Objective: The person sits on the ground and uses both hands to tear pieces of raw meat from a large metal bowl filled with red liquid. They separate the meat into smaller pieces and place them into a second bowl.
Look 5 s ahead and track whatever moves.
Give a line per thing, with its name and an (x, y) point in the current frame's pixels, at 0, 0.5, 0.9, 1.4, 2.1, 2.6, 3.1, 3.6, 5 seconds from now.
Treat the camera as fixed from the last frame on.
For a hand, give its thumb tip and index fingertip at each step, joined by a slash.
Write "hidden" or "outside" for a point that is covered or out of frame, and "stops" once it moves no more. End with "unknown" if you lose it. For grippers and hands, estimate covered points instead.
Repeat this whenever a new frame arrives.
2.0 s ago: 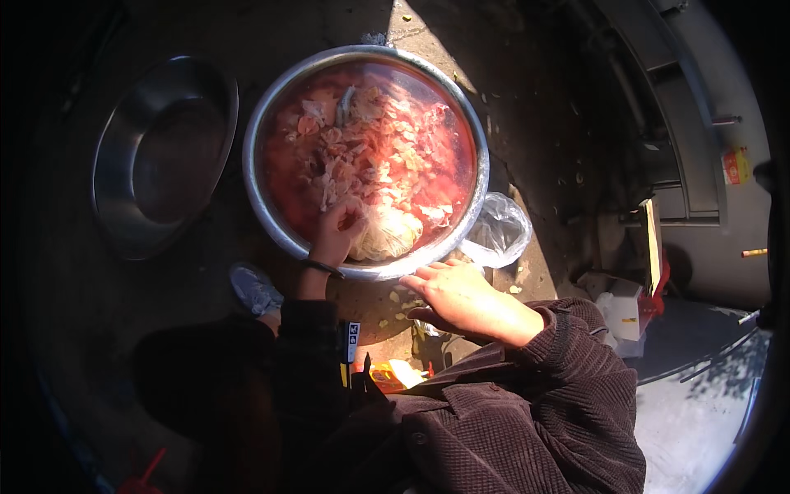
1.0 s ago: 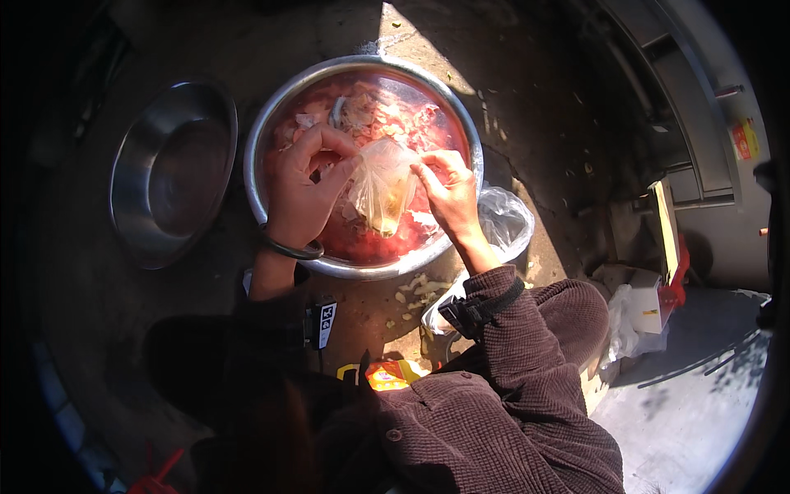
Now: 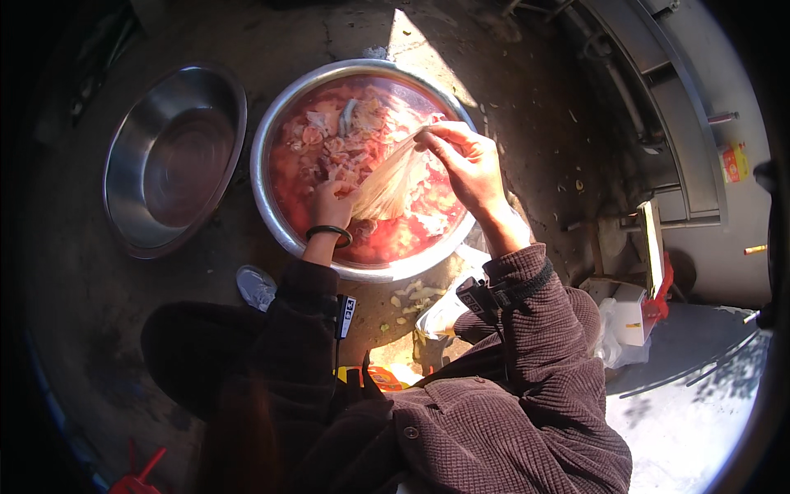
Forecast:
thin translucent plastic bag: (390, 183) (389, 183) (378, 180) (365, 173) (389, 170) (400, 177) (402, 171) (392, 154) (589, 287)
left hand: (358, 191)/(353, 193) (361, 213)/(355, 201) (359, 222)/(354, 215) (342, 215)/(338, 212) (350, 200)/(345, 197) (367, 219)/(360, 198) (348, 194)/(346, 191) (395, 123)/(388, 122) (339, 181)/(339, 167)
right hand: (427, 139)/(421, 133) (420, 149)/(413, 143) (413, 142)/(408, 139) (397, 132)/(390, 128) (438, 126)/(428, 122) (431, 140)/(420, 141) (473, 128)/(464, 126) (418, 172)/(437, 132) (605, 293)/(605, 293)

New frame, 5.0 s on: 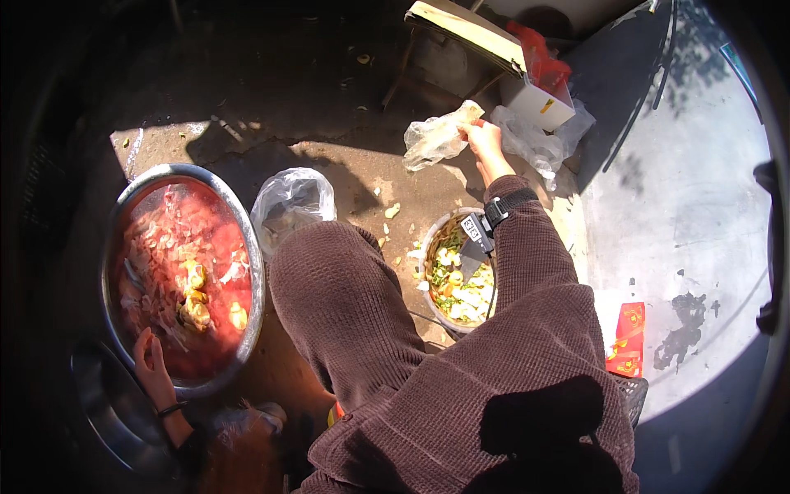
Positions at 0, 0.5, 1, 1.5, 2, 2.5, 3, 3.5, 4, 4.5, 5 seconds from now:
thin translucent plastic bag: (438, 137) (469, 257) (474, 295) hidden hidden hidden hidden hidden hidden hidden hidden
chicken gizzard: (193, 279) (193, 279) (193, 279) (193, 279) (193, 279) (193, 279) (192, 292) (194, 294) (189, 288) (186, 298) (181, 302)
left hand: (153, 342)/(148, 330) (154, 340)/(150, 329) (169, 340)/(159, 331) (184, 332)/(171, 333) (200, 322)/(183, 315) (189, 318)/(173, 312) (186, 305)/(172, 300) (202, 299)/(180, 290) (179, 302)/(181, 293) (186, 303)/(189, 294) (181, 306)/(185, 299)
right hand: (457, 125)/(460, 124) (481, 246)/(486, 248) (510, 301)/(519, 293) (218, 330)/(197, 302) (219, 276)/(206, 269) (224, 255)/(211, 241) (205, 275)/(206, 264) (195, 285)/(196, 274) (187, 279)/(188, 274) (187, 288)/(176, 285) (182, 293)/(177, 280)

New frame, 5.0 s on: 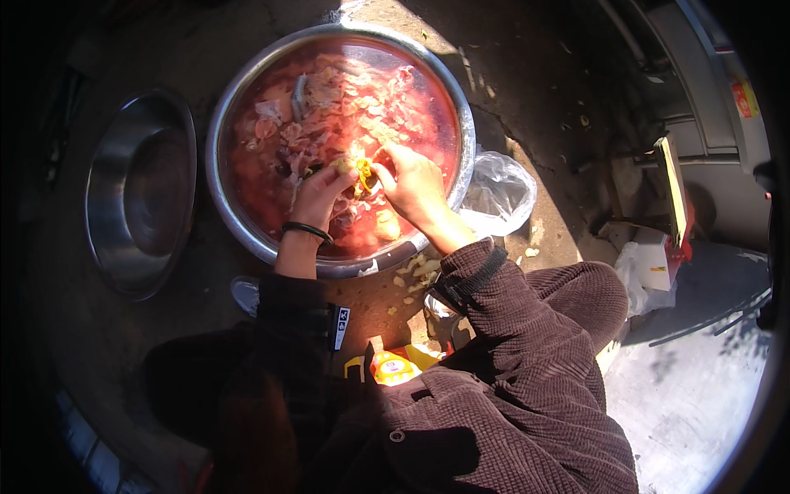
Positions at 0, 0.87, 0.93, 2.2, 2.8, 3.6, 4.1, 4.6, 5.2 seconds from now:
right hand: (377, 169)/(382, 154) (371, 175)/(377, 175) (370, 177)/(377, 176) (370, 178)/(365, 179) (371, 175)/(369, 179) (368, 178)/(377, 177) (360, 182)/(372, 178) (358, 184)/(364, 183) (357, 190)/(363, 185)

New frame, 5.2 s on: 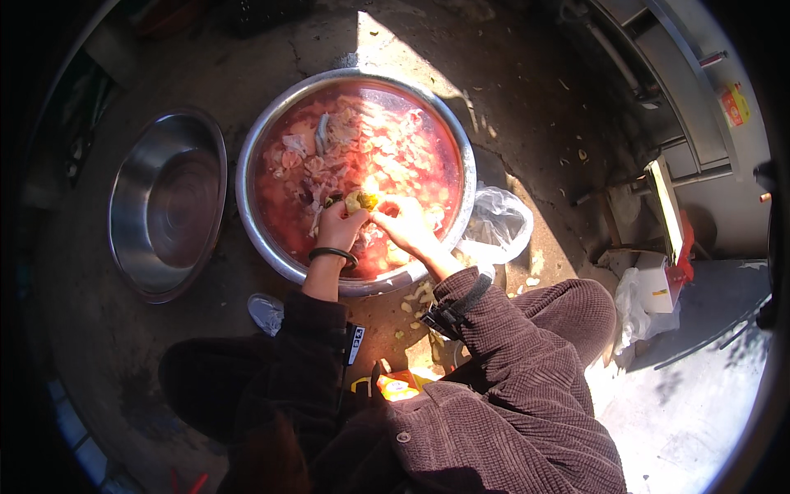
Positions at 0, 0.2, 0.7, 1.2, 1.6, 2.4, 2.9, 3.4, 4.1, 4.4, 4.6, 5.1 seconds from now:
right hand: (372, 217)/(377, 213) (372, 213)/(380, 205) (379, 209)/(385, 212) (383, 204)/(383, 210) (383, 203)/(383, 198) (374, 211)/(376, 200) (376, 208)/(380, 199) (378, 202)/(381, 200) (380, 196)/(386, 193) (376, 200)/(378, 190) (377, 203)/(376, 194) (382, 194)/(379, 196)

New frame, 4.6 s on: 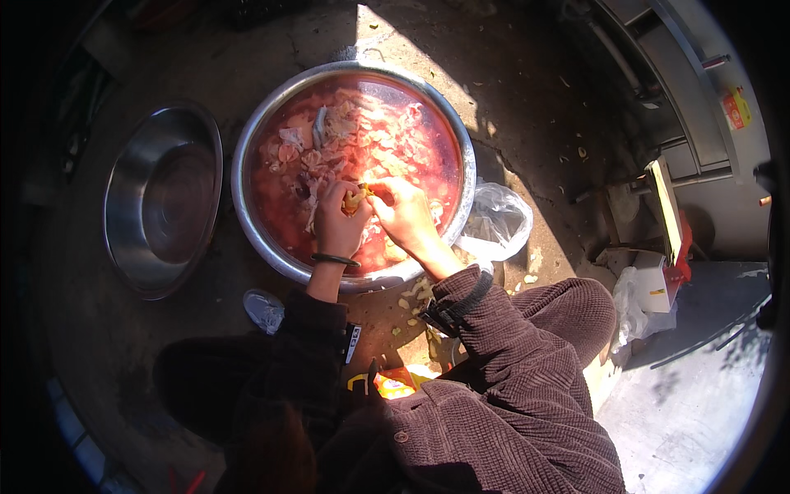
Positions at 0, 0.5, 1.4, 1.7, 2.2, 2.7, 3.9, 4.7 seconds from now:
right hand: (375, 198)/(375, 189) (381, 189)/(377, 191) (377, 194)/(376, 194) (374, 194)/(374, 191) (374, 196)/(382, 200) (370, 197)/(379, 198) (387, 188)/(392, 189) (376, 195)/(376, 183)

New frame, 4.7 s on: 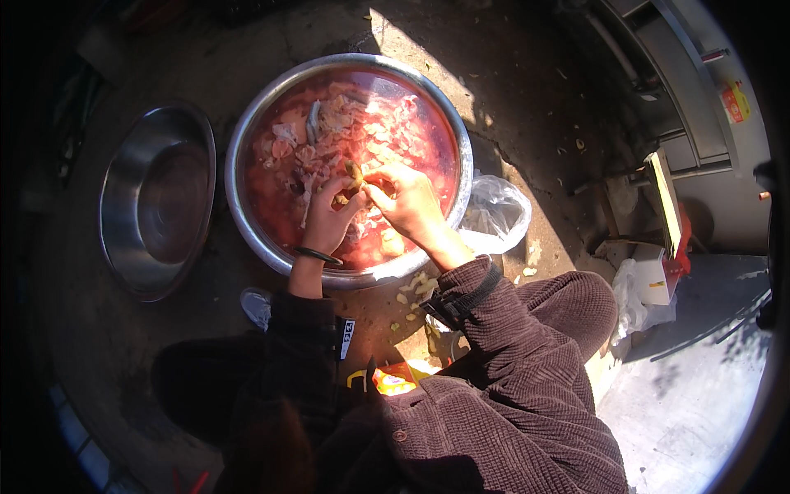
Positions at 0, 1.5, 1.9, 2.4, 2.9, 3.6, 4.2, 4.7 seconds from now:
chicken gizzard: (353, 183) (361, 183) (358, 181) (356, 190) (361, 189) (366, 197) (360, 210) (366, 222)
yellow gizzard lining: hidden hidden hidden (370, 186) (374, 187) (383, 182) (384, 186) (410, 172)
left hand: (361, 196)/(357, 187) (362, 197)/(364, 191) (358, 193)/(361, 189) (352, 193)/(358, 188) (368, 201)/(369, 192) (353, 198)/(362, 189) (352, 205)/(363, 197) (357, 226)/(369, 218)
right hand: (371, 190)/(371, 178) (373, 189)/(373, 184) (368, 189)/(373, 184) (368, 197)/(379, 184) (380, 191)/(388, 181) (387, 178)/(381, 179) (379, 197)/(383, 186) (408, 176)/(405, 164)

